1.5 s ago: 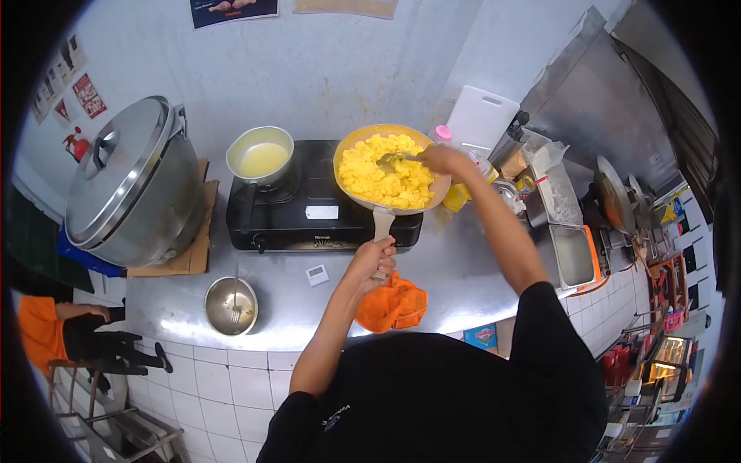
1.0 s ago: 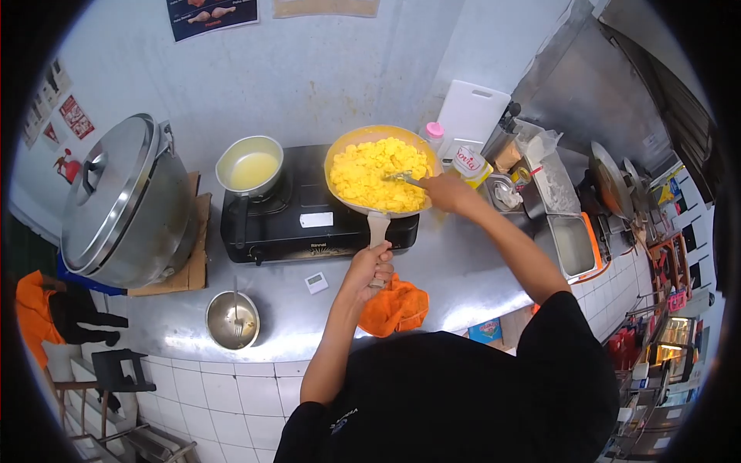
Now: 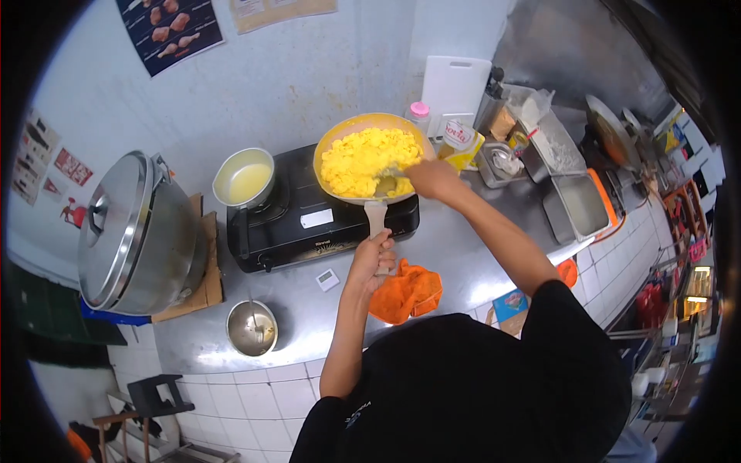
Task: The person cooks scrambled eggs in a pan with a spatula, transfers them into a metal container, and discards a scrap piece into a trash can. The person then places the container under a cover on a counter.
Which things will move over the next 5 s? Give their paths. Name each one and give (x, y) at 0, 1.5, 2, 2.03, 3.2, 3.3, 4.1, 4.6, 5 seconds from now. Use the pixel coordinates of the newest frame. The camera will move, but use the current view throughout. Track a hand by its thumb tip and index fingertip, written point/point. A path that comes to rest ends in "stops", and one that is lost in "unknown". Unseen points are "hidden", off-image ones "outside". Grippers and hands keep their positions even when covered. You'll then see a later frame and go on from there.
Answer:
yellow frying pan with scrambled eggs: (374, 159) (367, 155) (365, 159) (365, 158) (354, 161) (353, 160) (352, 160) (355, 162) (361, 161)
gray slotted spatula: (401, 175) (367, 164) (408, 184) (407, 182) (430, 150) (427, 145) (377, 161) (399, 158) (399, 162)
right hand: (419, 183)/(419, 182) (385, 170)/(372, 164) (431, 185)/(419, 180) (426, 184)/(414, 178) (444, 139)/(443, 138) (445, 135)/(444, 133) (396, 158)/(415, 167) (421, 148)/(426, 159) (411, 174)/(406, 163)

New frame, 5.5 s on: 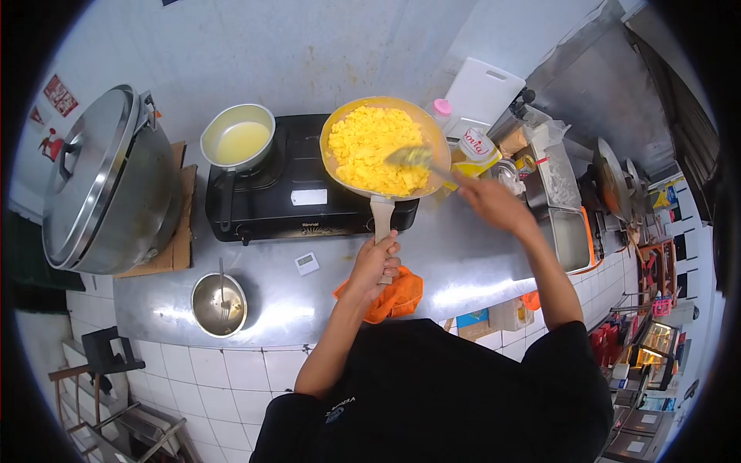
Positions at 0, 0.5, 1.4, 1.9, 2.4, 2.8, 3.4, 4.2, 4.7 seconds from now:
gray slotted spatula: (441, 171) (423, 173) (433, 164) (442, 143) (421, 170) (402, 160) (400, 154) (444, 167) (428, 157)
right hand: (467, 193)/(458, 176) (449, 184)/(440, 171) (451, 168)/(445, 154) (463, 161)/(459, 148) (440, 175)/(435, 164) (423, 170)/(418, 156) (420, 162)/(418, 155) (465, 176)/(463, 171) (449, 166)/(446, 159)

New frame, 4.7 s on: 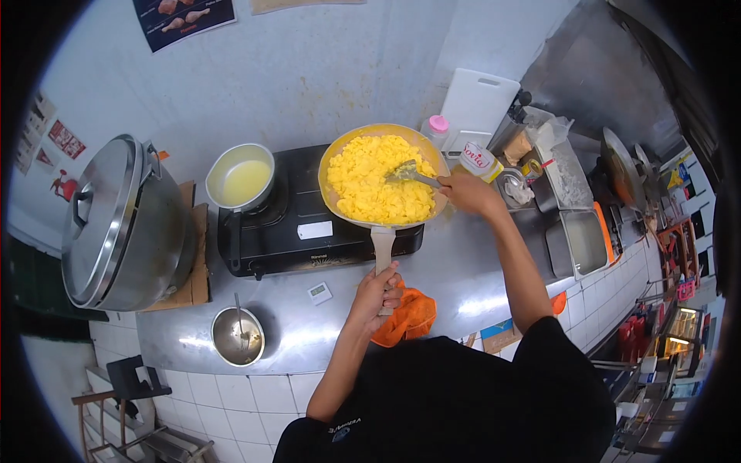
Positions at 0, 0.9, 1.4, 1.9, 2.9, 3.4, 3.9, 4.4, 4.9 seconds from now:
gray slotted spatula: (427, 181) (418, 147) (409, 191) (423, 183) (428, 202) (433, 196) (433, 196) hidden hidden
left hand: (396, 266)/(393, 271) (397, 264)/(394, 269) (398, 265)/(396, 266) (402, 254)/(406, 254) (418, 248)/(426, 251) (406, 283)/(408, 284) (369, 242)/(371, 240) (480, 291)/(479, 280) (557, 330)/(553, 324)
right hand: (445, 189)/(443, 182) (431, 162)/(436, 162) (437, 206)/(431, 195) (458, 229)/(457, 219) (462, 235)/(460, 230) (460, 364)/(462, 357) (530, 382)/(531, 378) (537, 408)/(534, 408) (572, 395)/(568, 392)

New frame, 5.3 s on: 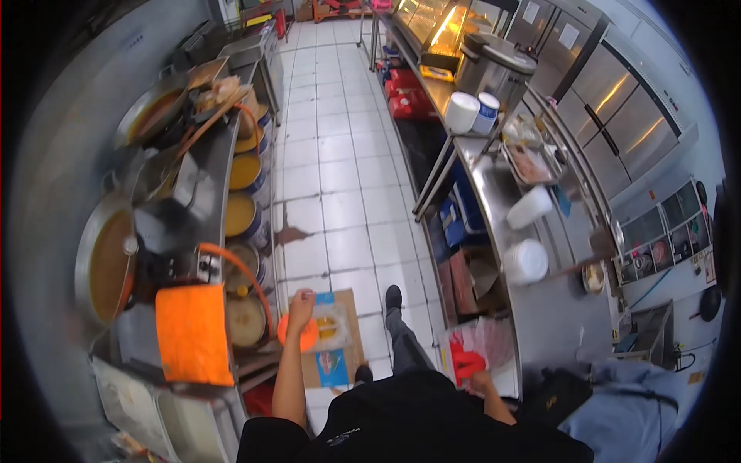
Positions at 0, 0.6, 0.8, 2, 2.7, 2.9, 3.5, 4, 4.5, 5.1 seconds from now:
translucent green food cover: hidden hidden hidden (412, 6) (412, 6) (411, 3) outside outside outside outside
rectangular metal container with egg leftovers: hidden hidden hidden (406, 10) (406, 10) (406, 10) (405, 11) (391, 9) (379, 8) (364, 9)
small gray measuring scoop: hidden hidden hidden hidden hidden hidden (410, 11) (397, 12) (383, 13) (369, 12)
crumpled clear plastic scrap: hidden hidden hidden hidden hidden (400, 5) hidden hidden (375, 4) (359, 4)
left hand: (314, 296)/(312, 294) (337, 258)/(339, 266) (334, 214)/(333, 222) (329, 48)/(329, 50) (391, 2)/(393, 6) (396, 3)/(396, 7) outside outside outside/(397, 1) (395, 4)/(396, 11)
right hand: (467, 377)/(467, 383) (413, 150)/(411, 153) (415, 152)/(414, 156) (366, 31)/(364, 34) (384, 7)/(384, 10) (390, 10)/(389, 13) (394, 12)/(393, 14) (381, 11)/(381, 13) (368, 11)/(366, 12) (350, 13)/(349, 13)

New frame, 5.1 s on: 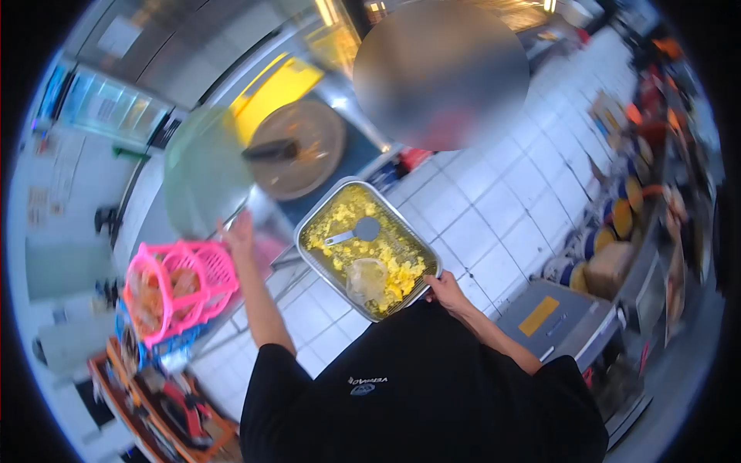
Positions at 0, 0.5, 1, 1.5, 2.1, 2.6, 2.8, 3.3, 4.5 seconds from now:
rectangular metal container with egg leftovers: (368, 249) (459, 188) (562, 121) (593, 86) (591, 54) (601, 39) (607, 39) (629, 53) (640, 55)
small gray measuring scoop: (357, 233) (452, 170) (557, 114) (590, 84) (590, 54) (602, 42) (608, 42) (631, 57) (639, 67)
crumpled clear plastic scrap: (366, 279) (438, 214) (542, 136) (576, 92) (577, 59) (590, 43) (596, 43) (621, 59) (633, 61)
left hand: (216, 218)/(236, 209) (270, 284)/(271, 286) (462, 164)/(457, 169) (522, 94)/(521, 98) (545, 45)/(541, 46) (544, 34)/(541, 36) (546, 30)/(544, 32) (583, 16)/(581, 17) (636, 52)/(636, 53)
right hand: (423, 276)/(419, 282) (490, 244)/(482, 247) (575, 164)/(569, 164) (599, 112)/(594, 113) (596, 69)/(592, 70) (604, 49)/(601, 50) (608, 46)/(606, 48) (626, 57)/(623, 57) (637, 64)/(639, 68)

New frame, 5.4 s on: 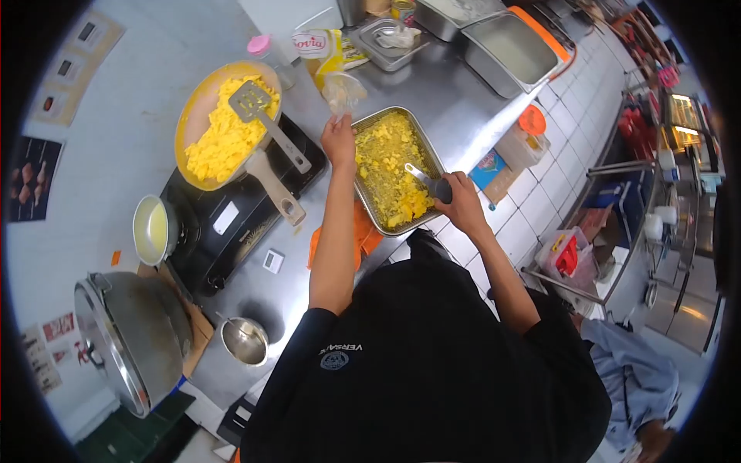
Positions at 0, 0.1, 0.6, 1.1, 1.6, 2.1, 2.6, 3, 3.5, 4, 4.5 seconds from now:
rectangular metal container with egg leftovers: (396, 170) (396, 171) (386, 172) (389, 170) (385, 170) (384, 170) (382, 170) (382, 170) (378, 170) stops
small gray measuring scoop: (432, 184) (437, 182) (400, 190) (387, 179) (385, 171) (368, 146) (361, 136) (355, 144) (354, 141) (381, 128) (358, 171)
left hand: (347, 115)/(340, 116) (353, 122)/(338, 120) (392, 189)/(394, 193) (383, 198)/(373, 190) (362, 195)/(351, 190) stops
right hand: (442, 196)/(447, 171) (442, 196)/(449, 171) (413, 203)/(406, 177) (399, 187)/(410, 183) (383, 188)/(393, 186) (368, 158)/(384, 145) (359, 148)/(372, 125) (352, 152)/(366, 126) (357, 132)/(366, 137) (389, 140)/(390, 132) (371, 178)/(368, 177)

